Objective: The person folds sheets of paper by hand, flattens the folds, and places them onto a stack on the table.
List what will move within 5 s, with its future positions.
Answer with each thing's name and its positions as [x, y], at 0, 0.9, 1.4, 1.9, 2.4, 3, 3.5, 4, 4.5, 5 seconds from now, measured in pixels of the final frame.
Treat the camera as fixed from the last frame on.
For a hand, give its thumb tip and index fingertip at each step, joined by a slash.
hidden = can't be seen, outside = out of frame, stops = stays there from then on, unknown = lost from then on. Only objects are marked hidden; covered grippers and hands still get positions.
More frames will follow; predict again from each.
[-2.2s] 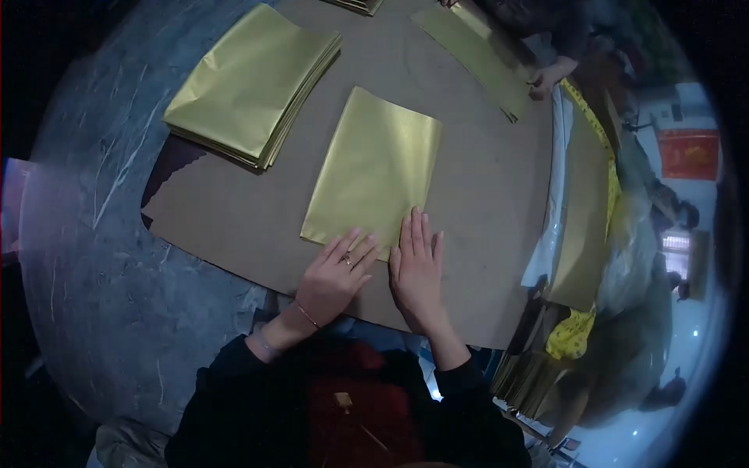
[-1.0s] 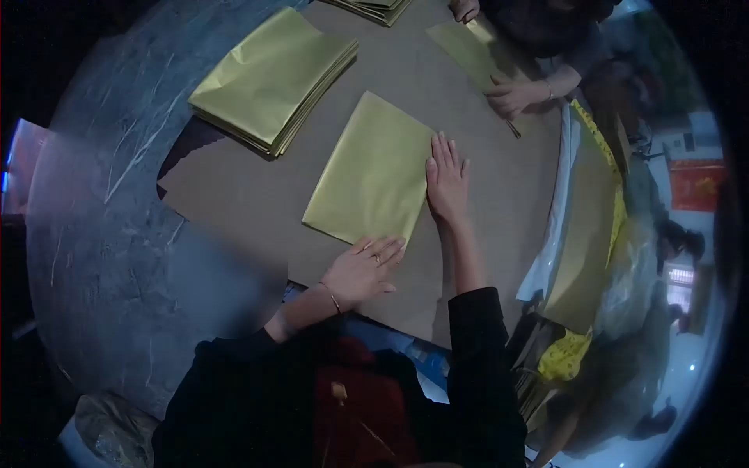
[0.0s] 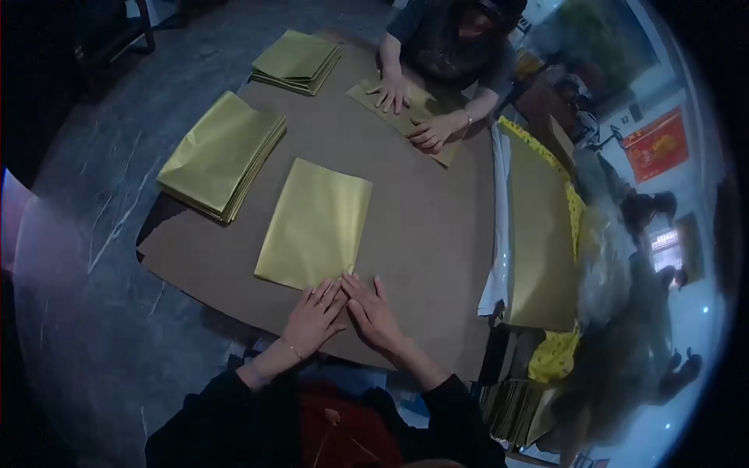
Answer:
small folded gold paper sheet: [316, 223] [316, 223] [316, 223] [316, 223] [316, 233] [338, 190] [246, 161] [243, 155] [253, 123] [253, 123]
left hand: [344, 329]/[345, 295] [340, 329]/[344, 297] [305, 293]/[286, 261] [302, 290]/[267, 260] [273, 262]/[259, 252] [270, 226]/[254, 210] [184, 155]/[182, 148] [178, 154]/[175, 149] [394, 215]/[410, 205] [543, 321]/[558, 326]
right hand: [349, 303]/[344, 280] [309, 270]/[289, 253] [295, 195]/[285, 175] [339, 182]/[338, 162] [345, 316]/[338, 300] [346, 283]/[337, 280] [241, 226]/[237, 253] [244, 219]/[249, 249] [456, 355]/[446, 355] [532, 375]/[539, 373]

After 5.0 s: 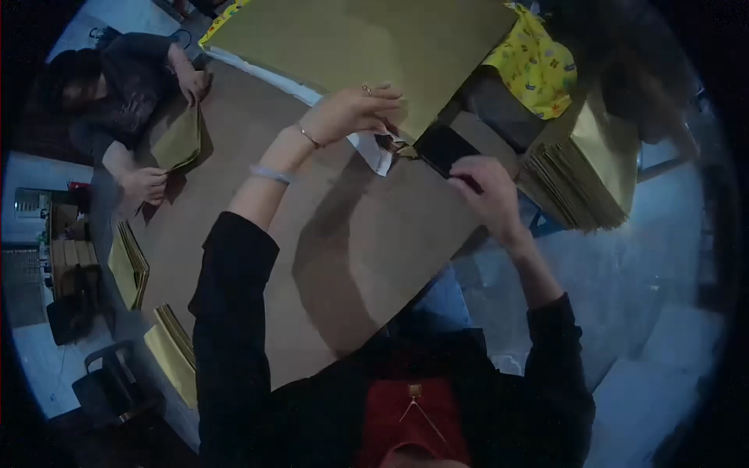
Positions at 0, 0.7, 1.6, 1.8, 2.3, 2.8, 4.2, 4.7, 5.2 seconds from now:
right hand: [454, 183]/[458, 171] [432, 129]/[419, 113] [435, 126]/[422, 111] [436, 126]/[422, 111] [433, 126]/[421, 109] [432, 120]/[424, 108] [440, 132]/[428, 122] [425, 127]/[423, 120] [429, 126]/[428, 110]

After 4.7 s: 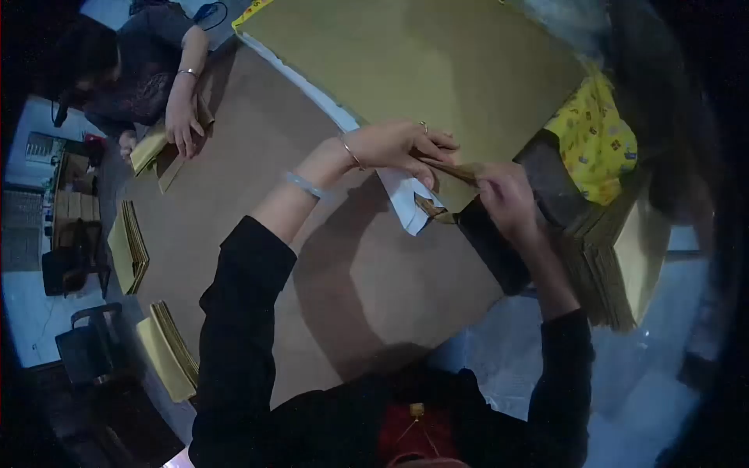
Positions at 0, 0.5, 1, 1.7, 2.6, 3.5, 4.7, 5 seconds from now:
large gold paper sheet: [421, 64] [446, 47] [422, 63] [255, 373] [142, 434] [252, 294] [252, 349] [246, 399]
left hand: [432, 186]/[452, 162] [437, 114]/[444, 104] [423, 228]/[457, 211] [170, 448]/[164, 442] unknown
right hand: [474, 184]/[474, 177] [481, 189]/[486, 174] [544, 161]/[531, 136] [582, 283]/[581, 254] unknown

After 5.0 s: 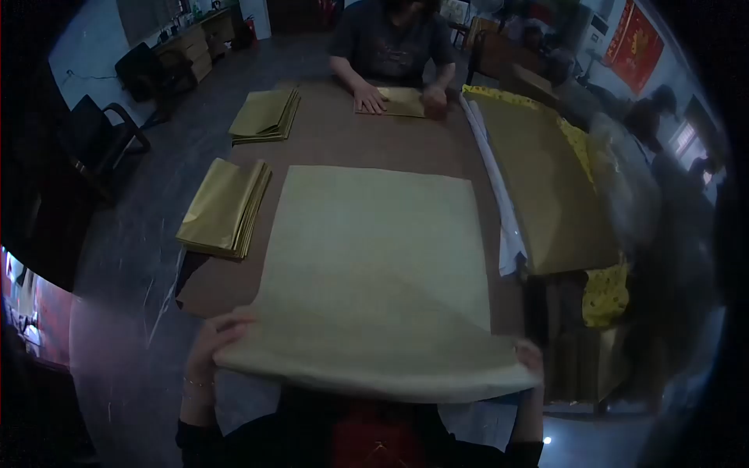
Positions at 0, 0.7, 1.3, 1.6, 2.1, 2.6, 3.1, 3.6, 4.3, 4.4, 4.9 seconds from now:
large gold paper sheet: [377, 281] [365, 307] [374, 261] [386, 259] [382, 268] [387, 266] [388, 271] [387, 266] [358, 271] stops
left hand: [242, 329]/[253, 319] [228, 325]/[235, 315] [270, 249]/[272, 263] [269, 287]/[265, 298] [261, 313]/[258, 321] [269, 305]/[268, 316] [260, 312]/[259, 318] [270, 306]/[268, 313] [275, 307]/[265, 320] [276, 307]/[266, 321] [282, 308]/[272, 321]
right hand: [516, 355]/[510, 347] [536, 336]/[532, 319] [483, 269]/[493, 268] [482, 269]/[493, 251] [479, 269]/[480, 258] [484, 272]/[485, 258] stops

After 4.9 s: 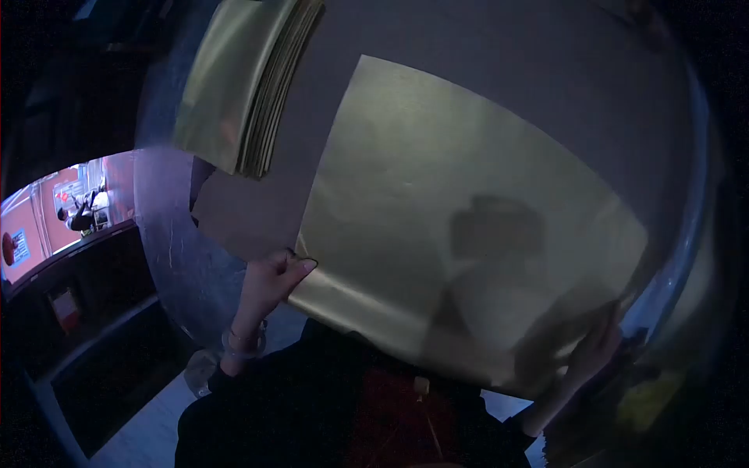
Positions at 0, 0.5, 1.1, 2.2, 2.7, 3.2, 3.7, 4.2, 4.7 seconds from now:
large gold paper sheet: [456, 228] [480, 233] [496, 241] [469, 232] [469, 240] [471, 243] [479, 268] [498, 271] [503, 272]
left hand: [311, 263]/[295, 281] [286, 246]/[274, 259] [297, 246]/[290, 251] [328, 259]/[363, 238] [379, 267]/[405, 246] [389, 281]/[423, 244] [400, 266]/[432, 238] [422, 278]/[447, 239] [444, 262]/[455, 223]
right hand: [606, 319]/[619, 302] [602, 314]/[618, 295] [600, 316]/[615, 299] [603, 314]/[616, 295] [601, 312]/[617, 294] [602, 324]/[621, 310] [414, 275]/[434, 230] [554, 321]/[583, 308] [450, 244]/[469, 199]

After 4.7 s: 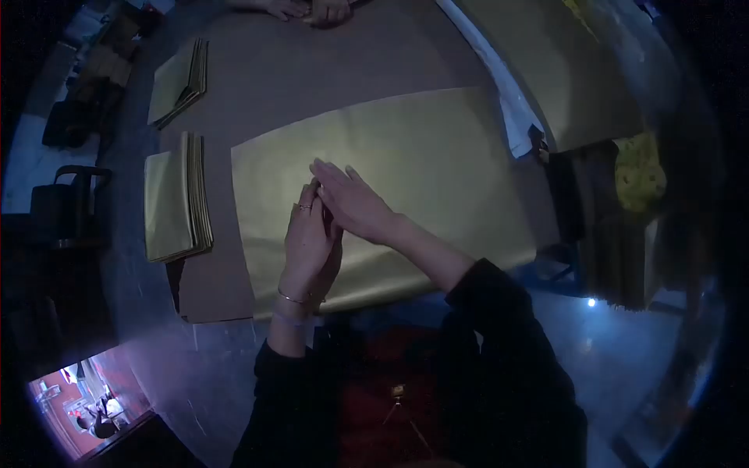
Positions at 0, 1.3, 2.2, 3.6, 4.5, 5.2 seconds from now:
left hand: [339, 216]/[324, 189] [340, 211]/[328, 181] [341, 211]/[324, 182] [329, 156]/[309, 131] [271, 175]/[252, 155] [272, 173]/[254, 152]
right hand: [324, 197]/[319, 170] [522, 232]/[524, 236] [511, 220]/[526, 203] [452, 124]/[461, 102] [322, 144]/[319, 118] [361, 218]/[361, 187]

